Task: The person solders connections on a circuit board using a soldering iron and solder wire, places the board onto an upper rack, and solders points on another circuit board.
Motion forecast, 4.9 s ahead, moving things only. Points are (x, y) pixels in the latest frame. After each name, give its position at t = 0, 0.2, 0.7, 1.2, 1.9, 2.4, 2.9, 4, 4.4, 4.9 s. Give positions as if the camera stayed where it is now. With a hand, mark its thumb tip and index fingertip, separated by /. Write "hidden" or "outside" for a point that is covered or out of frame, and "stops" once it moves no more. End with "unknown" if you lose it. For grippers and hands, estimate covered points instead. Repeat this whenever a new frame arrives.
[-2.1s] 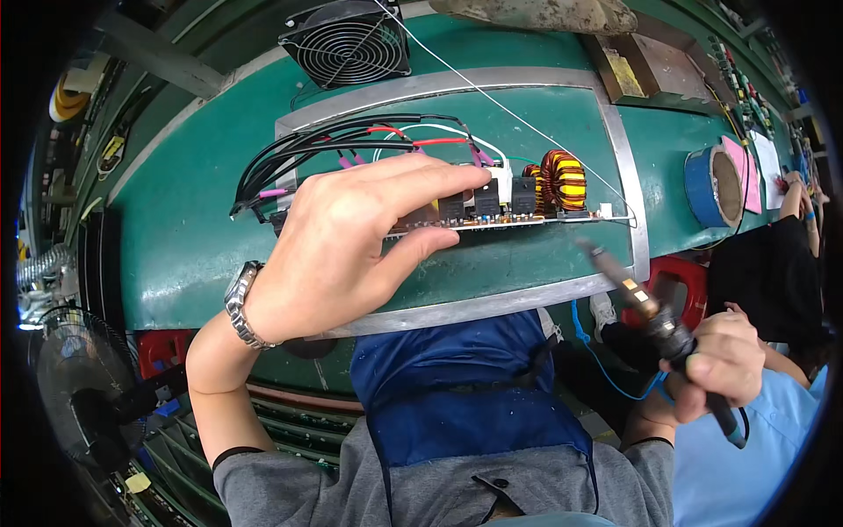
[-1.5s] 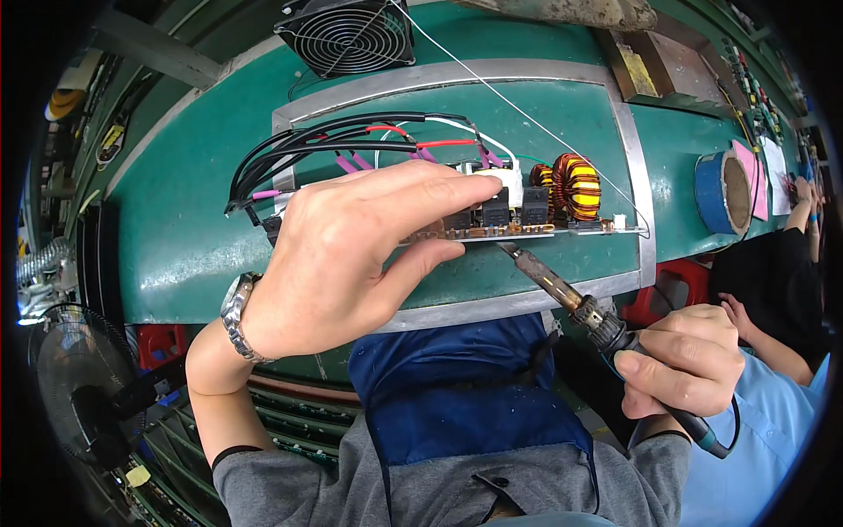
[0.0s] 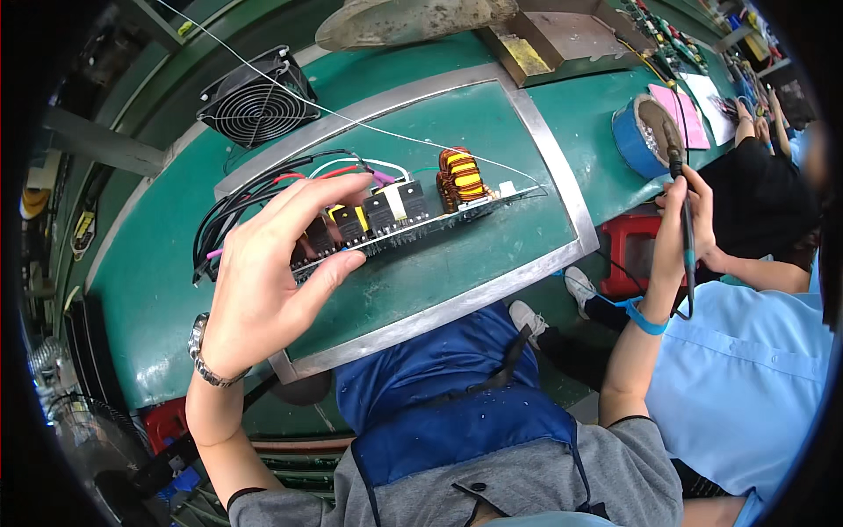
green circuit board with coils and black cables: (389, 217) (374, 223) (371, 217) (376, 219) (380, 226) (382, 226) (383, 221) (384, 236) (368, 225) (368, 223)
soldering iron: (680, 184) (675, 183) (568, 154) (586, 289) (515, 293) (521, 292) (664, 220) (630, 175) (553, 148) (551, 134)
left hand: (354, 263)/(363, 178) (353, 265)/(364, 186) (355, 254)/(362, 179) (352, 255)/(365, 189) (352, 260)/(368, 194) (349, 260)/(367, 196) (353, 262)/(366, 197) (357, 278)/(375, 207) (252, 248)/(228, 184) (265, 294)/(257, 279)
right hand: (679, 180)/(683, 167) (678, 180)/(678, 168) (571, 184)/(570, 147) (609, 368)/(620, 298) (525, 340)/(529, 311) (533, 340)/(537, 310) (688, 242)/(689, 219) (641, 194)/(630, 166) (543, 165)/(550, 133) (551, 164)/(555, 134)

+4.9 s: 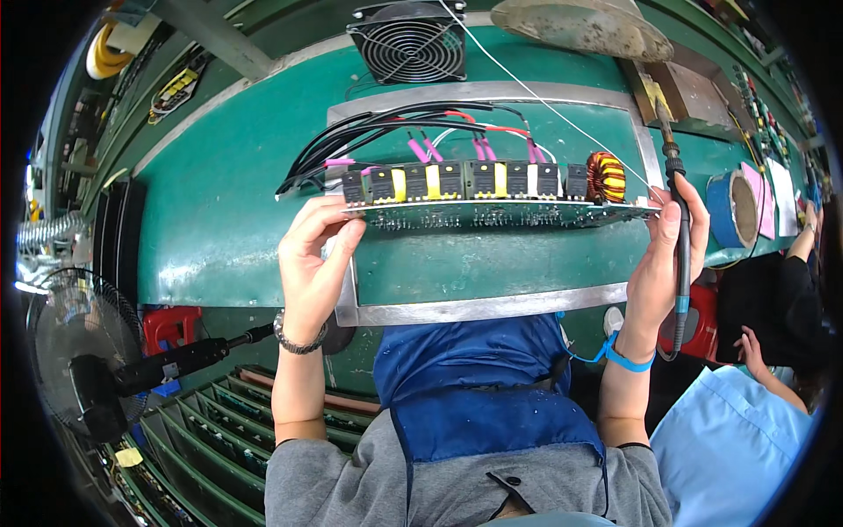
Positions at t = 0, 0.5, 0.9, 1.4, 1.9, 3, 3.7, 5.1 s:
green circuit board with coils and black cables: (494, 195) (496, 191) (515, 255) (516, 248) (528, 253) stops
soldering iron: (676, 178) (675, 180) (674, 196) (685, 197) (677, 202) (700, 214) (629, 216) (582, 277)
solder wire: (547, 104) (547, 104) (547, 104) (547, 104) (548, 114) (444, 112) (379, 138) (334, 135)
left hand: (363, 228)/(360, 209) (364, 218)/(360, 205) (389, 240)/(395, 233) (356, 210)/(361, 199) (620, 211)/(639, 194) (629, 207)/(644, 205) (546, 240)/(561, 227) (480, 187)/(493, 174)
right hand: (672, 203)/(677, 179) (663, 193)/(677, 171) (645, 203)/(669, 178) (662, 228)/(685, 201) (653, 222)/(671, 196) (672, 234)/(694, 213) (612, 264)/(619, 224) (581, 311)/(583, 282)

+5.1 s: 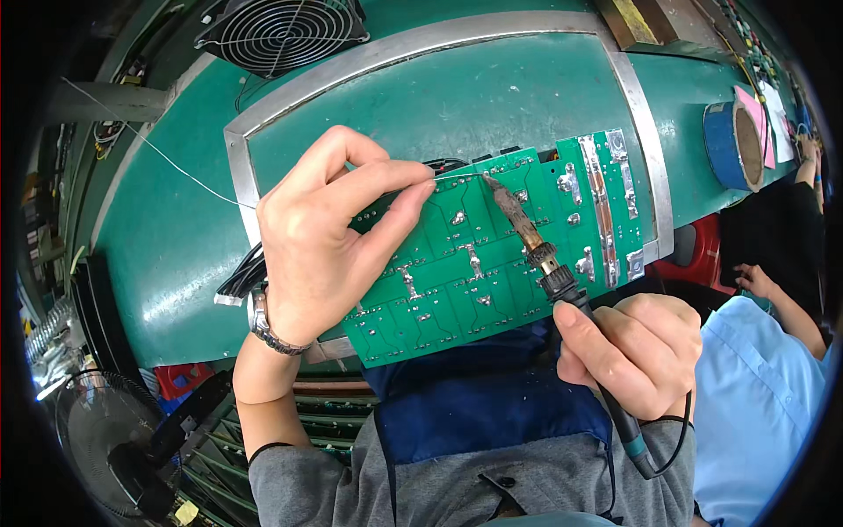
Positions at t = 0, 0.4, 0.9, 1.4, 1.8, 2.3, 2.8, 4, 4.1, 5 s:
green circuit board with coils and black cables: (487, 250) (487, 250) (487, 250) (487, 250) (487, 250) (487, 250) (487, 250) (474, 253) (474, 254) (476, 273)
soldering iron: (564, 290) (593, 297) (584, 281) (580, 282) (681, 271) (755, 205) (735, 192) (668, 158) (668, 159) (683, 171)
solder wire: (211, 188) (214, 187) (223, 182) (223, 180) (207, 193) (203, 180) (302, 147) stops
left hand: (409, 187)/(420, 169) (412, 184)/(416, 162) (427, 188)/(432, 167) (428, 185)/(438, 164) (357, 135)/(356, 120) (348, 127)/(341, 114) (294, 228)/(284, 202) (330, 263)/(331, 252) (331, 264)/(332, 254) (335, 302)/(335, 287)
right hand: (566, 327)/(564, 309) (591, 337)/(602, 314) (581, 323)/(591, 298) (583, 318)/(585, 300) (686, 298)/(701, 272) (757, 209)/(761, 199) (742, 213)/(739, 186) (641, 180)/(660, 147) (641, 180)/(660, 147) (647, 194)/(678, 165)

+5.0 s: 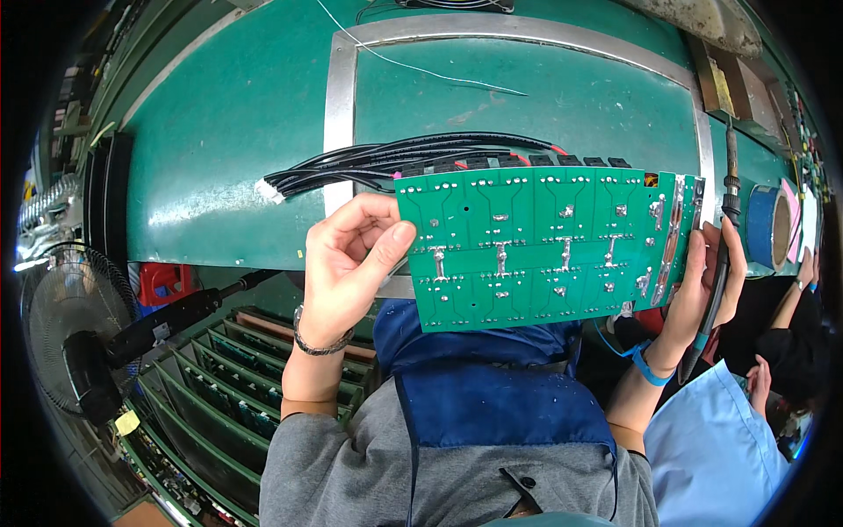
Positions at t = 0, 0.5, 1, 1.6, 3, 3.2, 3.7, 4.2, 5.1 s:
soldering iron: (730, 224) (720, 205) (721, 202) (718, 205) (733, 204) (737, 188) (724, 191) (719, 187) (740, 214)
left hand: (408, 229)/(409, 217) (406, 222)/(411, 219) (412, 215)/(428, 215) (414, 214)/(437, 202) (420, 235)/(444, 213) (418, 215)/(441, 199) (386, 232)/(418, 217) (378, 233)/(426, 227) (543, 135)/(526, 129)
right hand: (696, 235)/(727, 218) (694, 219)/(718, 197) (700, 215)/(720, 194) (700, 211)/(717, 190) (712, 219)/(733, 194) (717, 200)/(734, 173) (707, 200)/(721, 175) (703, 202)/(716, 176) (712, 226)/(740, 211)

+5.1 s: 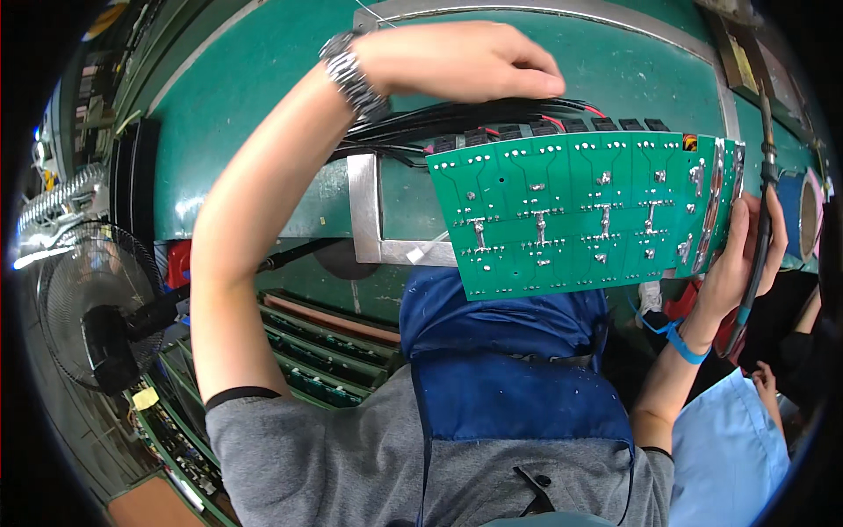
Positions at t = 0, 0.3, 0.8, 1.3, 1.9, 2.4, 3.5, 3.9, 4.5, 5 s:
green circuit board with coils and black cables: (586, 215) (594, 220) (592, 247) (581, 263) (566, 267) (106, 122) hidden hidden hidden hidden
soldering iron: (768, 191) (778, 202) (767, 196) (752, 192) (776, 188) (726, 182) (703, 209) (703, 212) stops
left hand: (564, 97)/(548, 96) (624, 129)/(588, 151) (630, 174)/(593, 226) (605, 204)/(591, 237) (522, 297)/(568, 242) (131, 124)/(139, 109) outside outside outside outside
right hand: (742, 203)/(768, 187) (744, 215)/(778, 210) (735, 214)/(767, 205) (732, 203)/(751, 188) (755, 206)/(769, 182) (712, 209)/(723, 182) (687, 262)/(699, 226) (686, 263)/(697, 229) (682, 264)/(692, 236) (682, 262)/(689, 232)

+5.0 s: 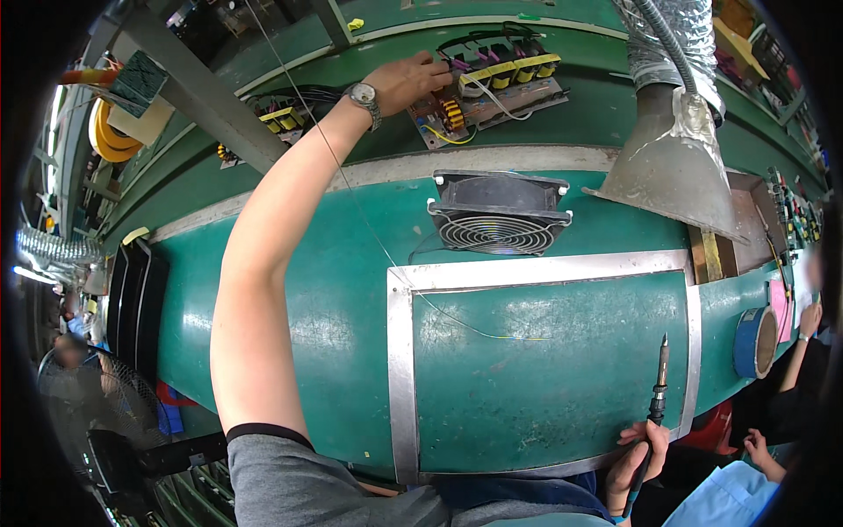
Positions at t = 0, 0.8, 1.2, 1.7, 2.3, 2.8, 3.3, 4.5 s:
soldering iron: (656, 408) (651, 403) (651, 405) (650, 406) (684, 407) (682, 406) (672, 402) (684, 412)
solder wire: (448, 315) (448, 315) (448, 315) (448, 315) (448, 315) (448, 315) (387, 157) (342, 327)
green circuit board with coils and yellow lead: (487, 95) (373, 139) (350, 206) outside outside (544, 432) stops
left hand: (425, 92)/(442, 80) (357, 149)/(357, 122) (332, 190)/(329, 155) (210, 337)/(216, 294) (555, 489)/(556, 429) (499, 312)/(482, 329) (609, 250)/(596, 237) (467, 355)/(469, 347)
right hand: (642, 447)/(649, 423) (638, 438)/(644, 415) (637, 436)/(644, 414) (636, 432)/(643, 416) (673, 432)/(681, 401) (669, 439)/(678, 409) (662, 436)/(668, 410) (694, 459)/(697, 413)

